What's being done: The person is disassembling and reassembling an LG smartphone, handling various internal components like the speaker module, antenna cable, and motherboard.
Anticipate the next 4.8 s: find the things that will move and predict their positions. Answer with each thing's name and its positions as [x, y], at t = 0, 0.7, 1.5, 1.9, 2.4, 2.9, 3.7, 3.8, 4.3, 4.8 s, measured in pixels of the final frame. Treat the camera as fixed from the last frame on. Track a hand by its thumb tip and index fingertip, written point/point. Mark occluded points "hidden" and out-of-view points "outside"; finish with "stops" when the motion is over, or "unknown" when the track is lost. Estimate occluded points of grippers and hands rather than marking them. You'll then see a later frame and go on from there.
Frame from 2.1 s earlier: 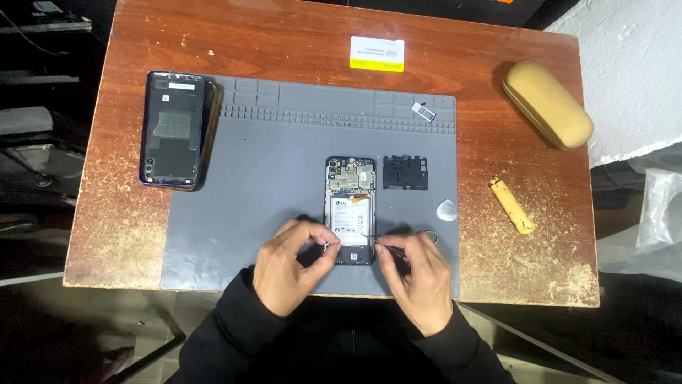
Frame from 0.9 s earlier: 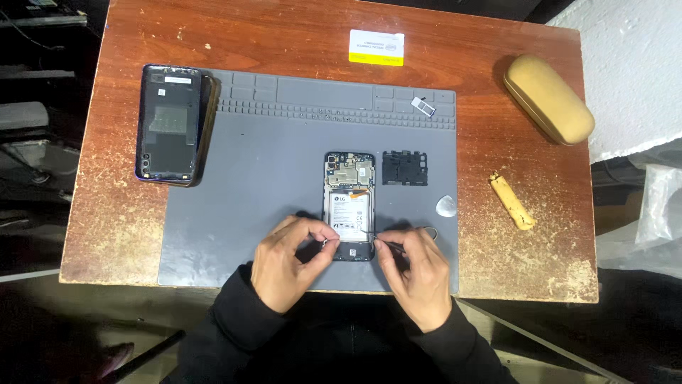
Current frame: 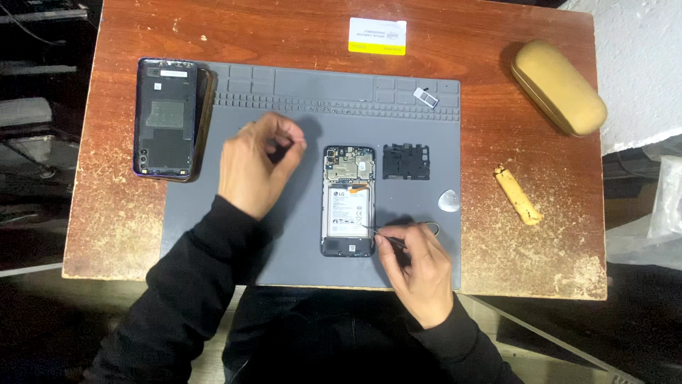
small black screwdriver: [392, 240] [394, 241] [395, 239] [399, 241] [376, 253] [375, 249] [363, 250] stops
left hand: [298, 146]/[299, 144] [299, 121]/[296, 123] [306, 138]/[303, 131] [341, 226]/[339, 217] [343, 237]/[342, 229] [347, 234]/[345, 227] [320, 235]/[321, 229] [319, 234]/[321, 230] [320, 235]/[320, 229] [331, 246]/[329, 241]
right hand: [381, 238]/[386, 238] [382, 240]/[386, 238] [383, 237]/[387, 235] [389, 240]/[386, 238] [349, 242]/[361, 238] [352, 232]/[359, 232] [346, 241]/[346, 236] stops

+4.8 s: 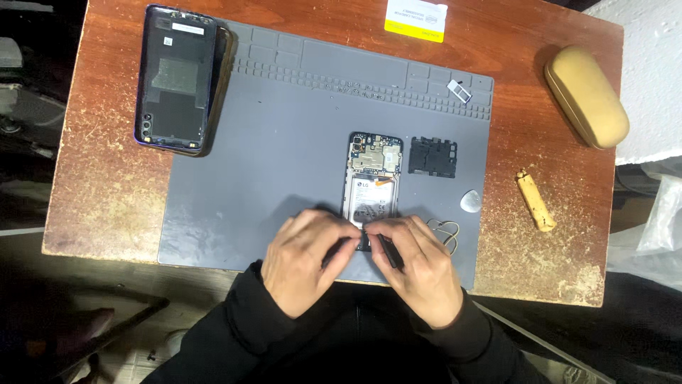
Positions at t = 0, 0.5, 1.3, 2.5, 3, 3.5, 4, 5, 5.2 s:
small black screwdriver: [389, 251] [415, 245] hidden hidden hidden hidden hidden hidden hidden
left hand: [356, 243]/[353, 237] [365, 266]/[366, 254] [364, 267]/[373, 263] [362, 279]/[373, 273] [336, 257]/[346, 258] [330, 258]/[340, 255] [332, 271]/[343, 260] stops
right hand: [371, 238]/[370, 232] [402, 241]/[394, 223] [391, 240]/[390, 235] [385, 238]/[388, 232] [409, 237]/[412, 228] [444, 243]/[442, 232] [389, 254]/[393, 237] stops

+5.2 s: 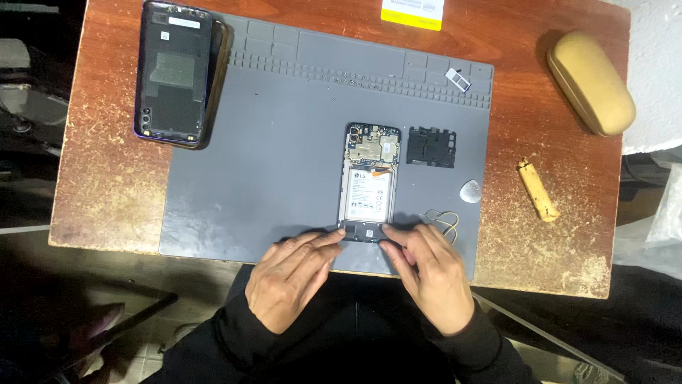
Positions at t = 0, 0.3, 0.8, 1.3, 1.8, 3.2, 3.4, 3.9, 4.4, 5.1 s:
small black screwdriver: hidden hidden hidden [321, 202] [298, 180] [305, 175] [316, 134] [343, 110] [335, 110] [335, 110]
metal pin with string and white tag: [444, 223] [444, 223] [444, 223] [444, 223] [443, 227] [400, 232] [407, 233] [407, 236] [395, 245] [335, 254]
left hand: [329, 256]/[341, 246] [330, 258]/[336, 255] [369, 289]/[368, 253] [311, 213]/[310, 210] [293, 185]/[291, 171] [299, 178]/[292, 171] [304, 131]/[302, 132] [335, 113]/[341, 100] [361, 288]/[371, 272] [322, 236]/[318, 233]
right hand: [382, 246]/[386, 229] [449, 238]/[440, 215] [435, 283]/[424, 265] [461, 208]/[473, 191] [435, 220]/[438, 213] [386, 255]/[384, 254] [395, 254]/[392, 254] [404, 258]/[401, 258] [360, 289]/[370, 285] [390, 241]/[389, 233]

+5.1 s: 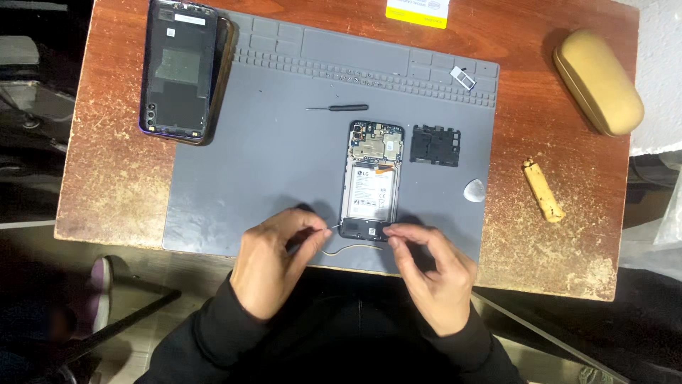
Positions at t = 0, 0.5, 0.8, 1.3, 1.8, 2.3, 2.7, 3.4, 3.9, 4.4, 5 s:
metal pin with string and white tag: [339, 251] [336, 257] [338, 259] [338, 258] [337, 259] [337, 258] [337, 257] [335, 257] [335, 257] [335, 257] [332, 263]
left hand: [327, 233]/[323, 231] [327, 226]/[330, 223] [329, 229]/[330, 228] [330, 225]/[330, 226] stops
right hand: [395, 239]/[394, 231] [390, 234]/[392, 223] [383, 235]/[387, 214] [378, 238]/[381, 216] [376, 240]/[371, 225] [376, 239]/[368, 224] [378, 239]/[368, 224] [389, 239]/[353, 225] [386, 238]/[351, 226] [381, 238]/[347, 228] [379, 242]/[347, 231]

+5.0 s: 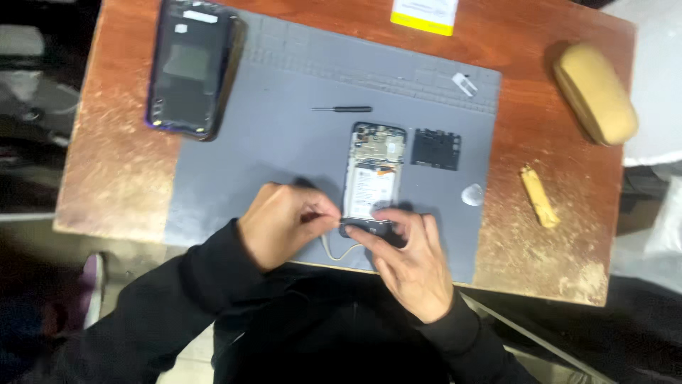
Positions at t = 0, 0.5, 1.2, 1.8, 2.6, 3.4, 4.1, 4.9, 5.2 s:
metal pin with string and white tag: [337, 258] [410, 267] [440, 229] [434, 213] stops
silver pry pick: [472, 195] [472, 195] [472, 195] [472, 190] [374, 268] [332, 228] stops
left hand: [336, 222]/[337, 222] [393, 260]/[381, 248] [394, 243]/[389, 218] [365, 235]/[362, 217] [392, 280]/[390, 261] [328, 226]/[328, 221] stops
right hand: [380, 241]/[349, 229] [397, 268]/[396, 254] [454, 221]/[451, 203] [479, 190]/[482, 177] [404, 275]/[397, 267] [370, 244]/[374, 223] [370, 237]/[354, 224] [369, 237]/[352, 226] [364, 237]/[362, 220]

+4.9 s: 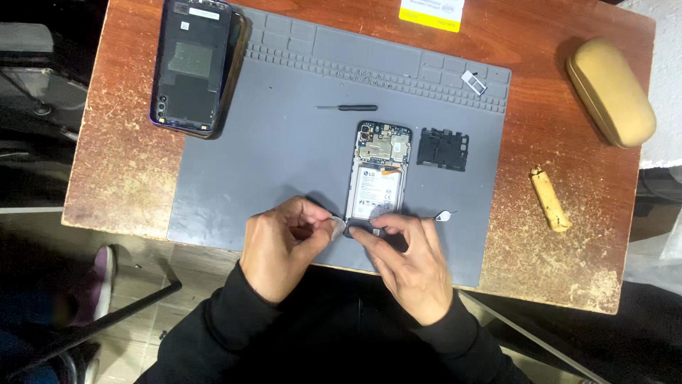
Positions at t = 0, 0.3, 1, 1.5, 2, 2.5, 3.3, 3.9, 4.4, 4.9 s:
silver pry pick: [337, 227] [337, 227] [341, 226] [338, 227] [337, 227] [337, 228] [335, 227] [337, 228] [324, 200] [329, 198]
left hand: [332, 223]/[328, 224] [333, 224]/[332, 225] [342, 219]/[341, 223] [339, 223]/[332, 228] [337, 224]/[331, 227] [338, 225]/[333, 226] [337, 224]/[334, 228] [336, 226]/[333, 227] [324, 208]/[322, 202] [318, 201]/[313, 200]
right hand: [371, 240]/[354, 229] [366, 240]/[365, 223] [371, 241]/[355, 231] [370, 241]/[351, 225] [368, 239]/[351, 224] [373, 236]/[353, 227] [371, 239]/[350, 228] [377, 239]/[386, 226] [422, 233]/[425, 225] [430, 240]/[431, 233]

